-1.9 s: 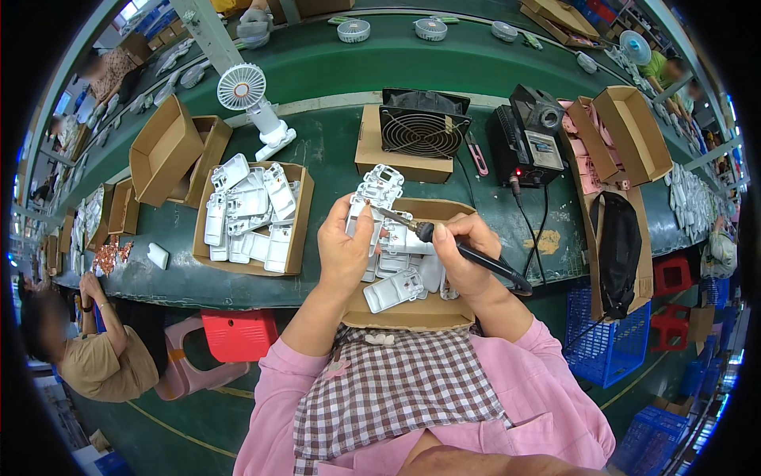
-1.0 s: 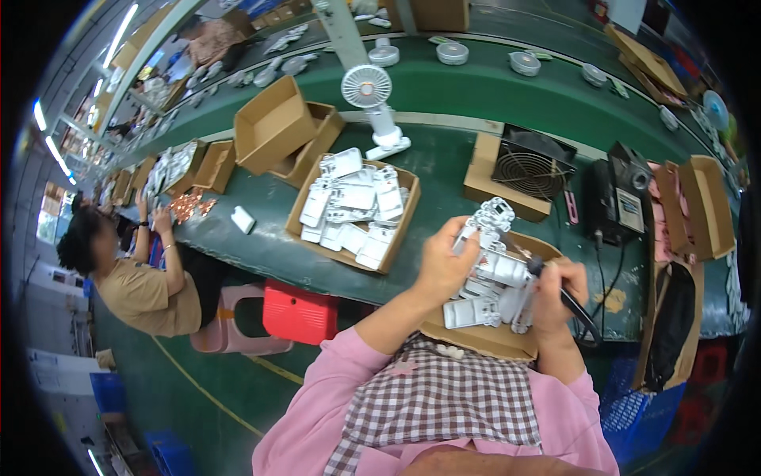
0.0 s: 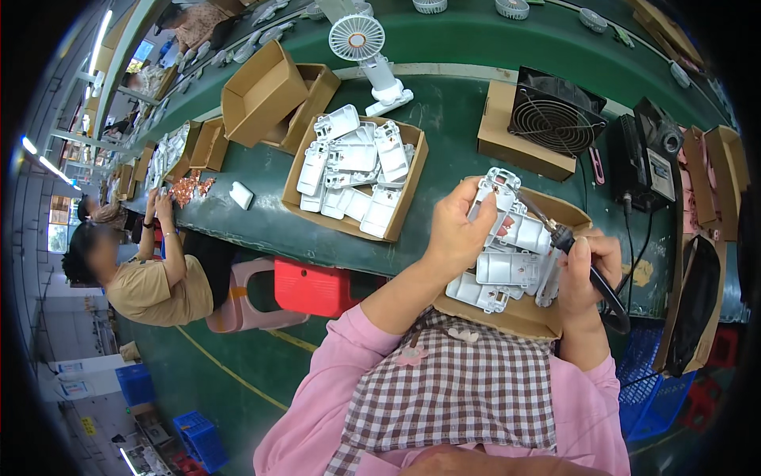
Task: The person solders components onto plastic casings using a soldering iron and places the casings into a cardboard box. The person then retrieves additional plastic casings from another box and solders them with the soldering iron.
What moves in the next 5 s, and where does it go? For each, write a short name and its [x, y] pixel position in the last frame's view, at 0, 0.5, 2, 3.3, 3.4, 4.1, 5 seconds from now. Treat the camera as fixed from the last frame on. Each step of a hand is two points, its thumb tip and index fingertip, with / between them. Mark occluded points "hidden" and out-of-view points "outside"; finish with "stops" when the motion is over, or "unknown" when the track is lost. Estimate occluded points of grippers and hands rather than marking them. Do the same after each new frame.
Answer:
black soldering iron: [566, 242] [553, 236] [548, 235] [566, 242] [566, 242] [571, 247] [563, 243]
small stack of white plastic casings: [493, 202] [483, 199] [489, 204] [525, 231] stops
stack of white plastic casings: hidden hidden hidden [313, 173] [311, 174] [318, 186] [338, 148]
left hand: [495, 195]/[503, 191] [487, 194]/[497, 186] [493, 199]/[503, 191] [309, 178]/[299, 171] [306, 178]/[296, 175] [324, 190]/[301, 185] [344, 152]/[341, 148]
right hand: [575, 243]/[581, 247] [560, 238]/[570, 245] [555, 237]/[567, 245] [576, 245]/[583, 251] [576, 245]/[583, 251] [584, 244]/[587, 254] [572, 241]/[578, 248]

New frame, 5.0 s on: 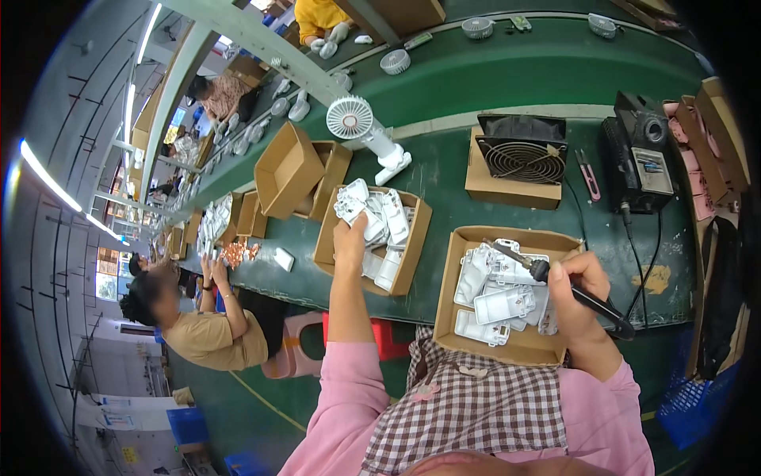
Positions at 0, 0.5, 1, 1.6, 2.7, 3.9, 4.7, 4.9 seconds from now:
black soldering iron: [543, 273] [551, 271] [558, 260] [554, 264] [560, 264] [572, 276] [559, 276] [551, 271]
shallow cardboard box of casings: [373, 238] [373, 238] [368, 237] [359, 246] stops
stack of white plastic casings: [356, 212] [405, 260] [365, 295] [359, 242] [363, 280] [473, 222] [487, 221] [478, 221]
left hand: [360, 215]/[359, 211] [407, 265]/[391, 263] [363, 302]/[349, 290] [368, 242]/[355, 241] [365, 293]/[363, 259] [492, 240]/[473, 209] [501, 246]/[468, 208] [493, 237]/[468, 207]
right hand: [552, 269]/[561, 274] [560, 266]/[570, 275] [568, 253]/[573, 265] [567, 257]/[573, 269] [574, 258]/[578, 269] [589, 282]/[590, 272] [569, 281]/[576, 277] [561, 274]/[569, 273]

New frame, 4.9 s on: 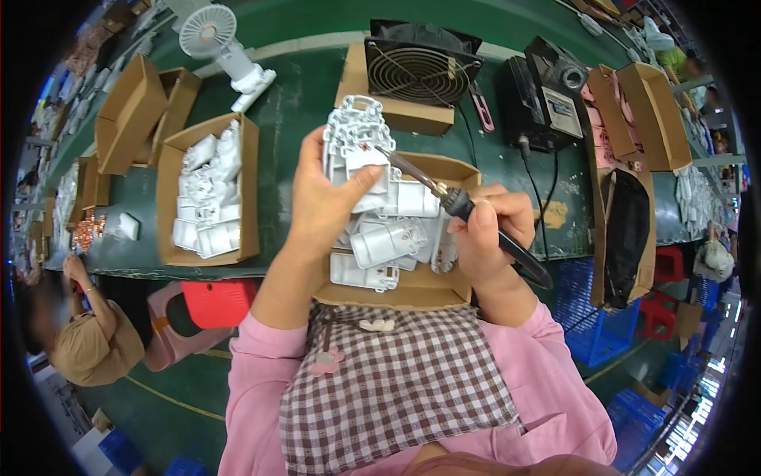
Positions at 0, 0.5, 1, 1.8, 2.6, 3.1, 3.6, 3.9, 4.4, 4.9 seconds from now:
black soldering iron: [460, 205] [452, 198] [448, 196] [445, 196] [464, 203] [445, 198] [441, 197] [448, 196] [441, 195] [465, 202]
right hand: [474, 209]/[482, 207] [461, 198]/[473, 202] [456, 196]/[470, 200] [455, 196]/[466, 198] [481, 208]/[486, 207] [456, 195]/[466, 201] [452, 195]/[462, 201] [459, 193]/[469, 199] [453, 191]/[463, 197] [483, 200]/[486, 204]

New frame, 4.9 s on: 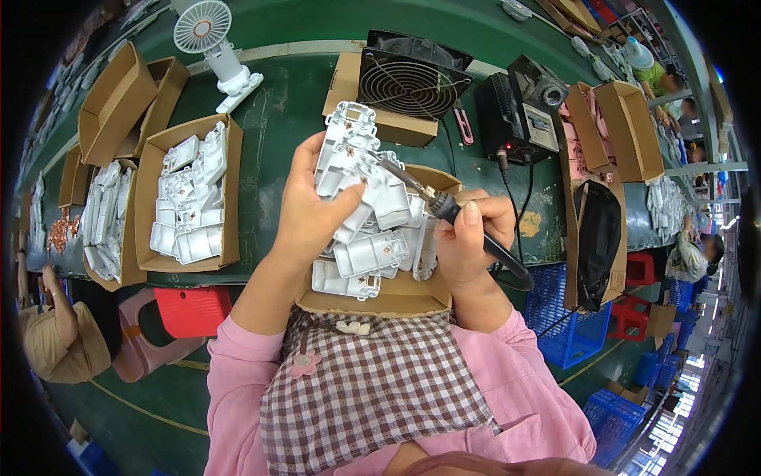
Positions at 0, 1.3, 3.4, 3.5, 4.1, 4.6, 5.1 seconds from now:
black soldering iron: [447, 208] [426, 201] [431, 203] [430, 201] [422, 199] [425, 197] [422, 193]
stack of white plastic casings: [347, 150] [344, 157] [348, 164] stops
left hand: [359, 178]/[332, 137] [348, 167]/[342, 151] [346, 164]/[346, 155] [344, 163]/[345, 154] [345, 165]/[345, 156] [345, 167]/[345, 158] [350, 170]/[349, 160]
right hand: [465, 206]/[467, 210] [435, 198]/[444, 204] [441, 202]/[450, 207] [442, 197]/[449, 205] [432, 194]/[441, 201] stops

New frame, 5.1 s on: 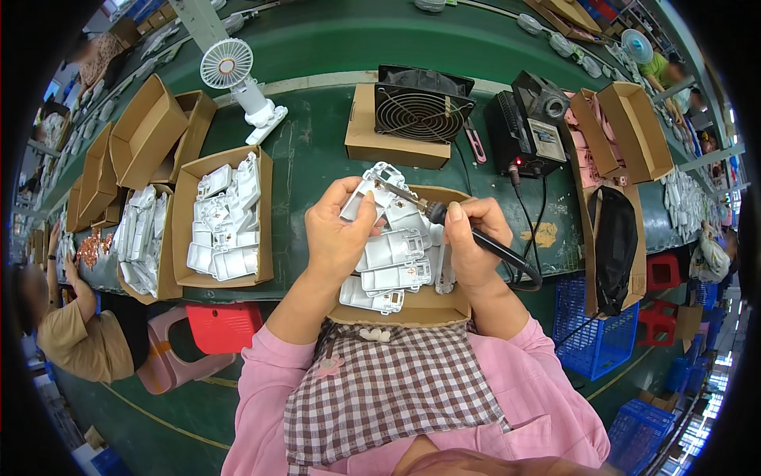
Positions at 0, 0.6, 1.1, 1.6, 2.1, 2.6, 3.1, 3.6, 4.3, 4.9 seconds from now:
black soldering iron: [439, 213] [467, 216] [543, 229] [553, 226] [543, 217] [510, 223] [491, 248] [554, 249] [443, 244] [438, 231]
shallow cardboard box of casings: [400, 256] [400, 256] [389, 282] outside [355, 7] [172, 86] stops
empty cardboard box: [147, 132] [147, 132] [147, 132] [147, 132] [147, 132] [147, 132] [122, 134] [349, 252] [383, 264] [383, 264]
stack of white plastic casings: [371, 193] [381, 229] [381, 229] hidden hidden hidden hidden hidden hidden hidden
left hand: [373, 196]/[372, 186] [342, 225]/[317, 198] [285, 287]/[282, 276] [278, 21]/[279, 36] [339, 36]/[339, 39] [161, 138]/[153, 119] [124, 191]/[116, 192] [233, 311]/[250, 302] [254, 288]/[242, 266] [221, 255]/[208, 230]
right hand: [450, 210]/[458, 217] [482, 212]/[483, 221] [551, 224]/[553, 228] [575, 230]/[564, 236] [562, 216]/[553, 225] [531, 222]/[525, 231] [506, 248]/[507, 252] [559, 260]/[562, 255] [449, 251]/[460, 243] [446, 235]/[454, 230]

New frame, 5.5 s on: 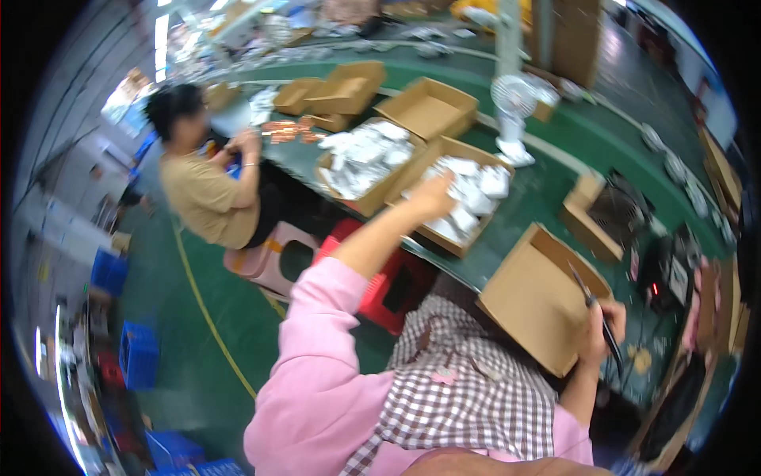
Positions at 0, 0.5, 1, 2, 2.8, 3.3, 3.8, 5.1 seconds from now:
stack of white plastic casings: [449, 190] [460, 217] [444, 217] [432, 192] [451, 184] [451, 165] [497, 175] [479, 163]
left hand: [456, 202]/[450, 178] [453, 221]/[465, 207] [439, 230]/[442, 212] [414, 205]/[426, 192] [463, 195]/[438, 181] [458, 163]/[463, 168] [503, 180]/[498, 177] [484, 164]/[484, 164]

